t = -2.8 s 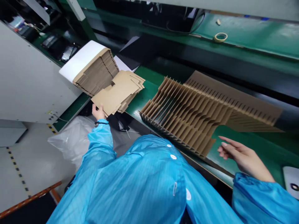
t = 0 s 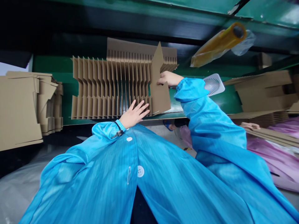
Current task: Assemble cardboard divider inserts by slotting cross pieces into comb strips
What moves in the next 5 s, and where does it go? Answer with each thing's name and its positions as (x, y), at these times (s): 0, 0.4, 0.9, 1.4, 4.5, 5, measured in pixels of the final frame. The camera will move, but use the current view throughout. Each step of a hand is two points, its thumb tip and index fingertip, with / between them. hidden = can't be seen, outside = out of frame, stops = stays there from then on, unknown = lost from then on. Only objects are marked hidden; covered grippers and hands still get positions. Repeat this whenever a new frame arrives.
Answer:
notched cardboard cross piece: (159, 82) (154, 88) (151, 90) (151, 90) hidden hidden
notched cardboard cross piece: (18, 112) (18, 112) (18, 112) (19, 118) (158, 89) (156, 92)
left hand: (141, 120)/(149, 111) (141, 120)/(149, 112) (133, 111)/(136, 100) (18, 135)/(29, 125) (140, 119)/(148, 110) (93, 104)/(84, 93)
right hand: (156, 85)/(160, 83) (153, 92)/(153, 93) (145, 96)/(151, 97) (156, 100)/(156, 93) (150, 91)/(153, 94) (153, 95)/(160, 95)

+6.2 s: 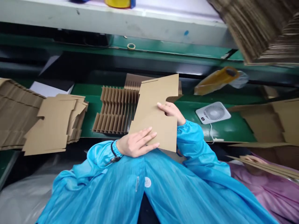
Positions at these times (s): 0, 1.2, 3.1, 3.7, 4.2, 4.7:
notched cardboard cross piece: (154, 113) (173, 109) (166, 114) hidden hidden hidden
notched cardboard cross piece: (50, 126) (50, 126) (46, 131) (158, 115) (189, 109) (180, 107)
left hand: (148, 147)/(159, 145) (151, 136)/(158, 131) (25, 150)/(14, 151) (149, 148)/(157, 146) (151, 140)/(159, 131) (151, 139)/(159, 131)
right hand: (156, 102)/(153, 109) (171, 111)/(172, 114) (168, 121)/(168, 116) (162, 109)/(158, 115) (186, 109)/(189, 109) (175, 109)/(181, 110)

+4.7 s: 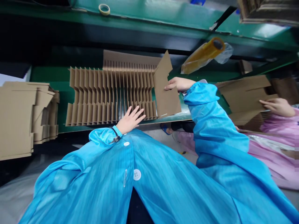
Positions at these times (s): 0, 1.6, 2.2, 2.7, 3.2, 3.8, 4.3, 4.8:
notched cardboard cross piece: (165, 88) (154, 98) hidden hidden hidden hidden hidden hidden
notched cardboard cross piece: (16, 122) (24, 125) (77, 84) (185, 91) (171, 88) (164, 90) (163, 93) (162, 96)
left hand: (138, 126)/(145, 116) (11, 153)/(5, 156) (78, 138)/(80, 138) (142, 127)/(149, 120) (138, 126)/(147, 117) (138, 126)/(147, 117) (138, 127)/(147, 118) (49, 123)/(8, 125)
right hand: (160, 91)/(166, 92) (157, 103)/(158, 99) (143, 91)/(137, 88) (179, 89)/(179, 90) (166, 89)/(172, 89) (156, 93)/(164, 95) unknown

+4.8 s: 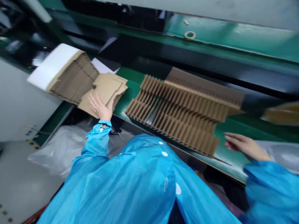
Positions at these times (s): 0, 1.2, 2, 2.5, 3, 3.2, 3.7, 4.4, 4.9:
notched cardboard cross piece: (101, 95) (192, 123) (251, 131) (242, 129) (233, 128) (232, 127) (230, 128) (218, 130) (219, 131)
left hand: (113, 104)/(97, 95) (164, 147)/(170, 148) (172, 142)/(185, 139) (173, 142)/(186, 139) unknown
right hand: (221, 137)/(221, 134) (208, 113)/(195, 119) (238, 125)/(247, 129) (230, 123)/(236, 126) (224, 129)/(230, 134) (222, 130)/(227, 133) (221, 130)/(228, 134) (211, 130)/(211, 132) (210, 127)/(214, 134)

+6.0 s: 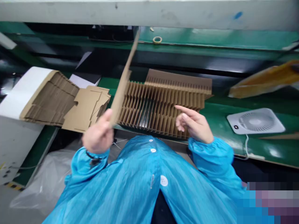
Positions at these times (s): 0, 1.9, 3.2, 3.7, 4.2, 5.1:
notched cardboard cross piece: (124, 81) (228, 112) (214, 116) (194, 115) stops
left hand: (111, 123)/(108, 119) (167, 138)/(178, 131) (168, 139)/(178, 132) (90, 120)/(68, 117) (74, 128)/(75, 128) (70, 127)/(71, 130)
right hand: (181, 114)/(174, 106) (214, 109)/(220, 113) (194, 120)/(198, 122) (213, 118)/(214, 117) (196, 123)/(195, 118) (187, 131)/(188, 123)

